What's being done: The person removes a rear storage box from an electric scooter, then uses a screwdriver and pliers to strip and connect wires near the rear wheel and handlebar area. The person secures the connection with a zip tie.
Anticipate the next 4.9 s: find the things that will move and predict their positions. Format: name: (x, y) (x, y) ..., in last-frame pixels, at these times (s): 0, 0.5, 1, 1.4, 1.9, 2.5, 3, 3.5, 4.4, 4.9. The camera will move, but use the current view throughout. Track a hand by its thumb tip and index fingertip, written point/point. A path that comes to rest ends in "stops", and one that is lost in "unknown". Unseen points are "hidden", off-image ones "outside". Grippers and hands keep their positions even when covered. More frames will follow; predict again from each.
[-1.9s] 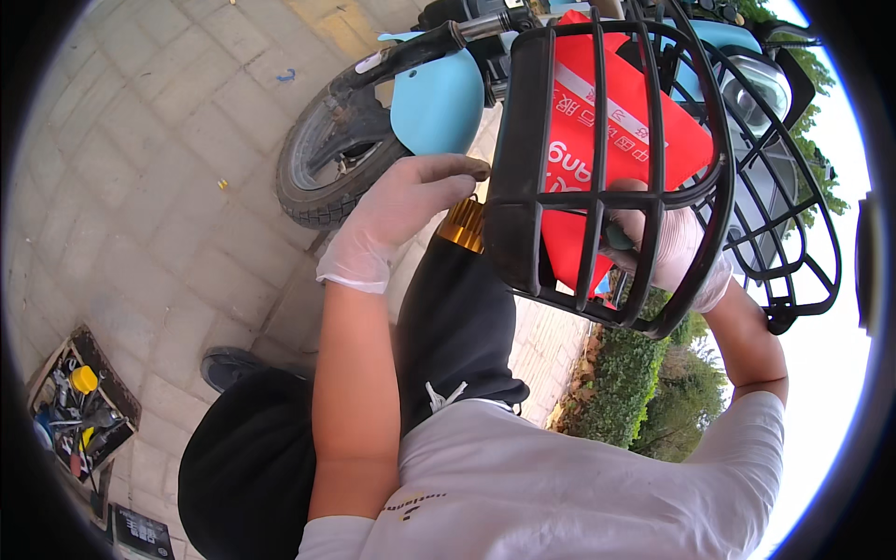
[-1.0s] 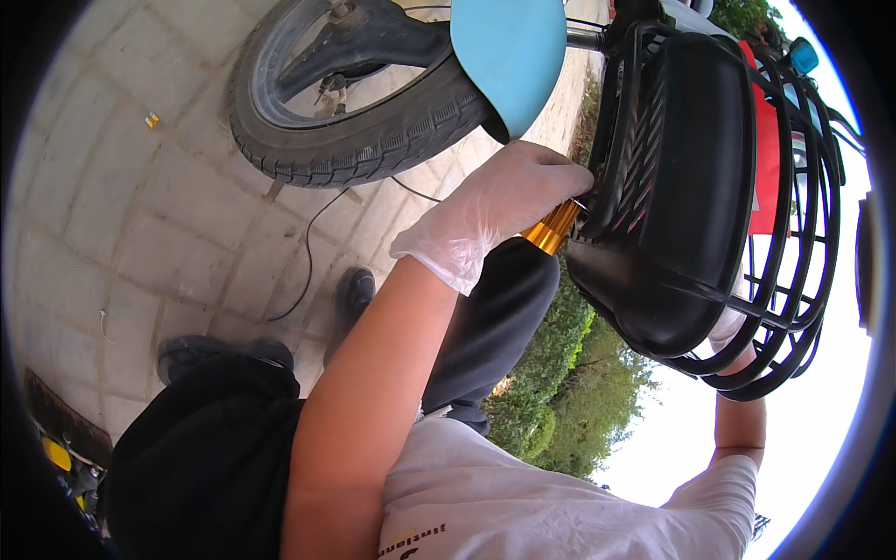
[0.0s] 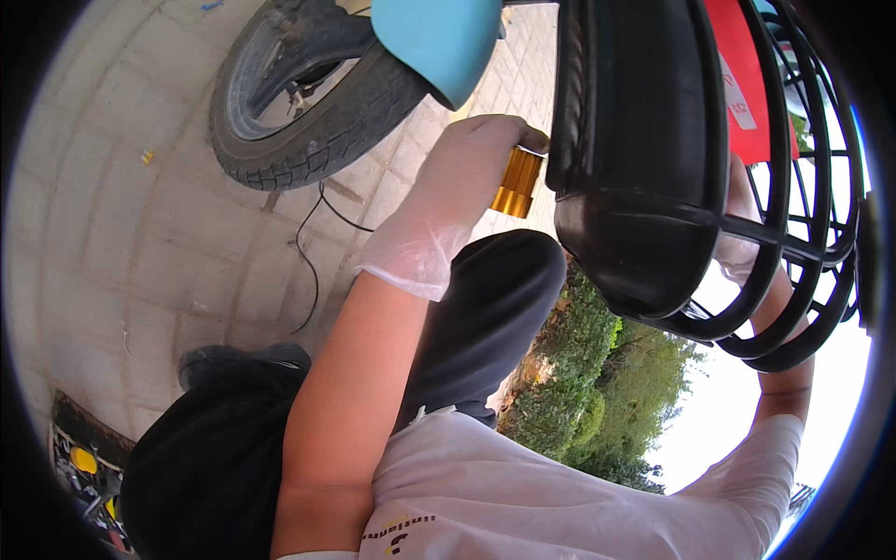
green-handled screwdriver: hidden (644, 207) (639, 182) (662, 178) hidden hidden hidden hidden (659, 157) (623, 182)
gold ribbed cylindrical lamp: (517, 182) hidden hidden hidden (530, 200) hidden hidden hidden hidden hidden
left hand: (514, 130)/(538, 143) (492, 136)/(514, 129) (483, 158)/(486, 133) (487, 148)/(499, 140) (521, 130)/(548, 146) (539, 150)/(567, 161) (552, 156)/(572, 151) (570, 133)/(586, 128) (584, 98)/(578, 84) (561, 71)/(555, 57)
right hand: (649, 207)/(643, 180) (648, 207)/(645, 173) (654, 194)/(655, 173) (642, 202)/(649, 162) (668, 231)/(660, 195) (670, 233)/(660, 208) (669, 228)/(660, 212) (673, 205)/(659, 198) (644, 183)/(630, 169) (622, 185)/(607, 173)

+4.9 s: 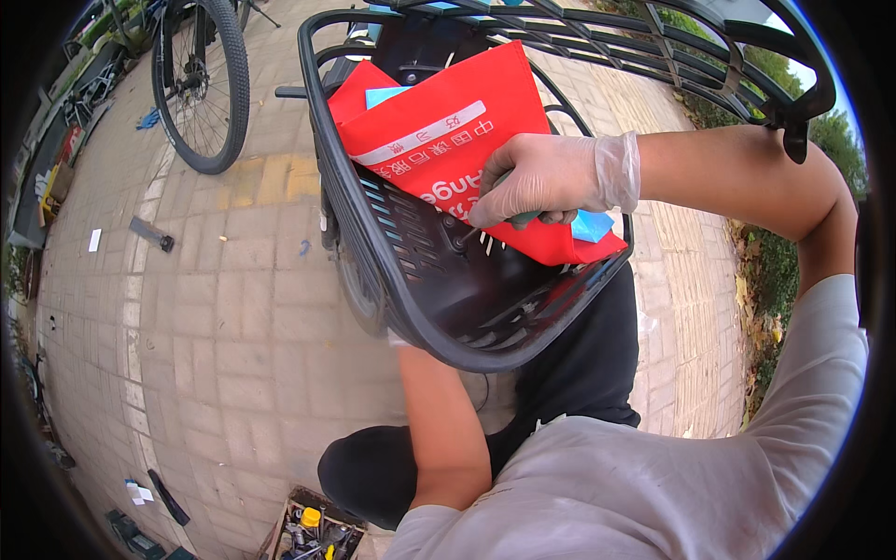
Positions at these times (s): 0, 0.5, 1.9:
green-handled screwdriver: (515, 217) (515, 221) (497, 217)
left hand: (410, 216)/(423, 190) (392, 218)/(406, 185) (389, 223)/(404, 188)
right hand: (497, 233)/(508, 219) (491, 237)/(506, 224) (509, 238)/(481, 210)

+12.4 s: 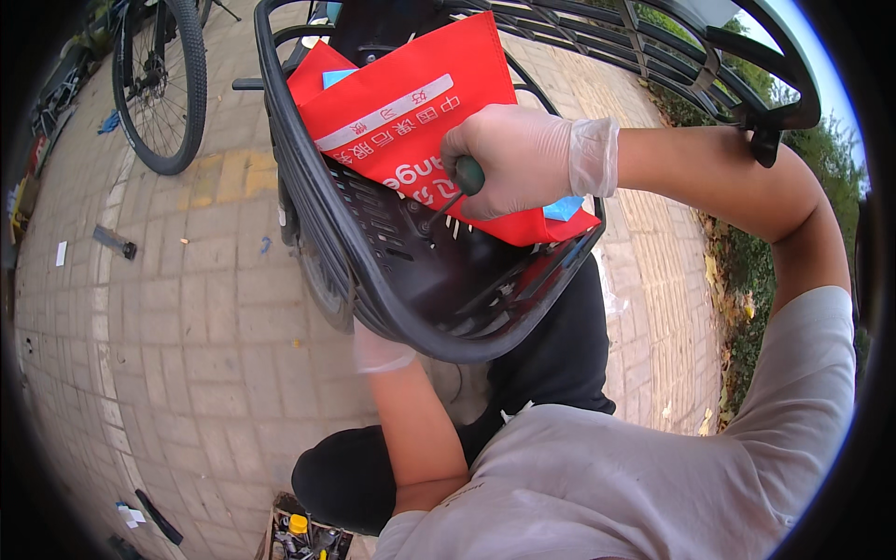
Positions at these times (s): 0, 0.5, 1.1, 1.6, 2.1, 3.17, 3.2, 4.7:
green-handled screwdriver: (465, 179) (472, 191) (725, 132) (605, 49) (403, 14) outside outside hidden
black grid basket lid: (672, 63) (672, 63) (547, 74) (432, 159) (432, 159) (211, 83) (224, 74) (247, 78)
right hand: (478, 211)/(467, 176) (489, 214)/(465, 185) (631, 186)/(624, 147) (551, 66)/(534, 58) (394, 102)/(341, 18) (381, 57)/outside (415, 49)/outside outside

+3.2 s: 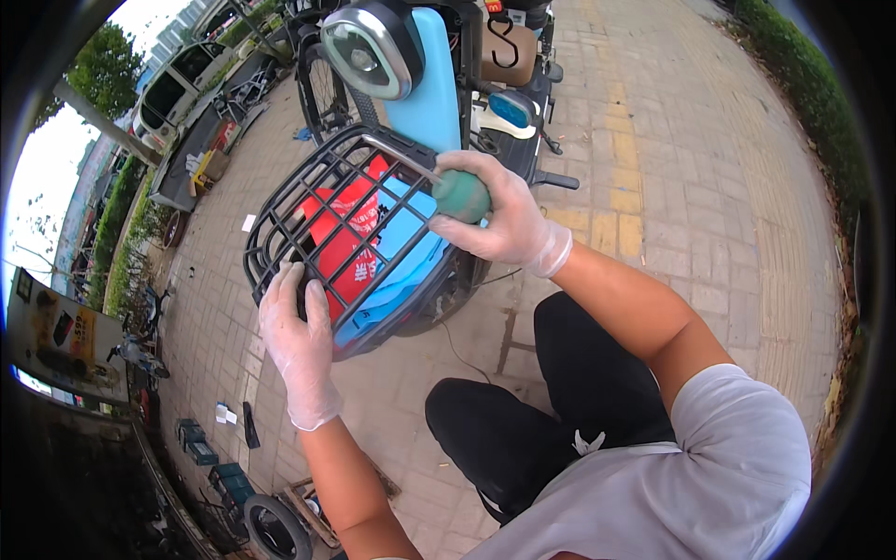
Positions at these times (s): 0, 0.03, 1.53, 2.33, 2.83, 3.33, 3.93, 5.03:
green-handled screwdriver: (454, 192) (483, 188) hidden hidden (560, 289) stops
blue front panel with headlight: (399, 73) (399, 73) (412, 54) (416, 52) (403, 91) (396, 103) (313, 90) (407, 53)
black grid basket lid: (350, 231) (356, 227) (371, 227) (371, 227) (371, 227) (371, 227) (371, 227) (368, 237)
left hand: (317, 285)/(297, 266) (319, 285)/(297, 266) (412, 27)/(350, 11) (374, 17)/(332, 13) (365, 97)/(356, 80) (357, 87)/(334, 72) (333, 105)/(315, 98) (361, 188)/(337, 167)
right hand: (441, 227)/(440, 166) (464, 219)/(475, 156) (471, 53)/(448, 49) (480, 51)/(450, 30) (400, 89)/(328, 18) (379, 84)/(333, 17) (372, 103)/(328, 25) (372, 26)/(375, 5)

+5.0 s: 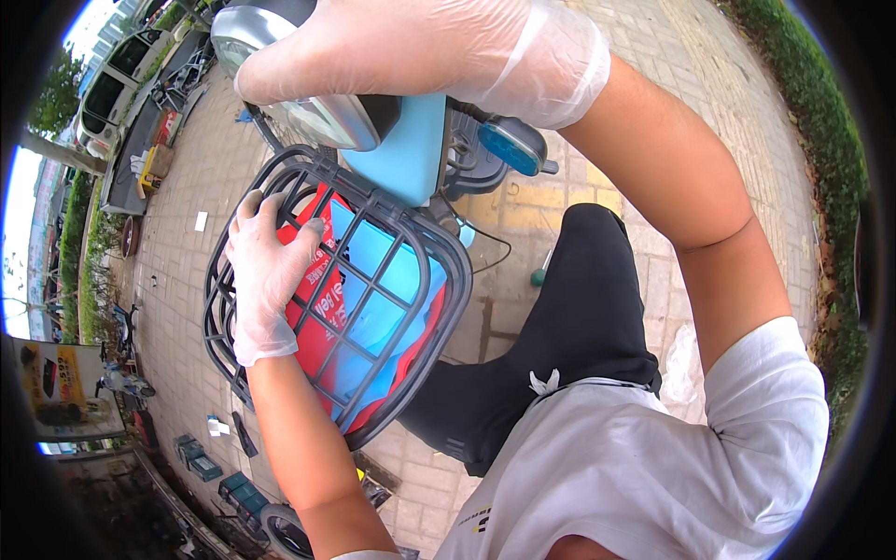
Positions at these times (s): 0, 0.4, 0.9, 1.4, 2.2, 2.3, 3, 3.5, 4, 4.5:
blue front panel with headlight: (357, 119) (342, 155) (334, 137) (277, 121) (248, 278) (251, 278) (164, 266) (181, 215) (232, 239) (257, 298)
black grid basket lid: (333, 294) (331, 299) (332, 296) (335, 297) (366, 371) stops
left hand: (314, 226)/(280, 197) (312, 226)/(280, 199) (317, 224)/(279, 198) (322, 219)/(287, 192) (175, 399)/(123, 317) (301, 349)/(174, 296) (173, 342)/(111, 327) (175, 281)/(130, 225) (211, 309)/(178, 242) (321, 325)/(271, 278)
right hand: (281, 57)/outside (240, 127)/(253, 29) (260, 98)/(262, 18) (127, 109)/(160, 5) (208, 188)/(230, 163) (201, 219)/(232, 170) (322, 167)/(314, 160) (318, 189)/(304, 171) (379, 101)/(354, 94) (403, 155)/(376, 125)

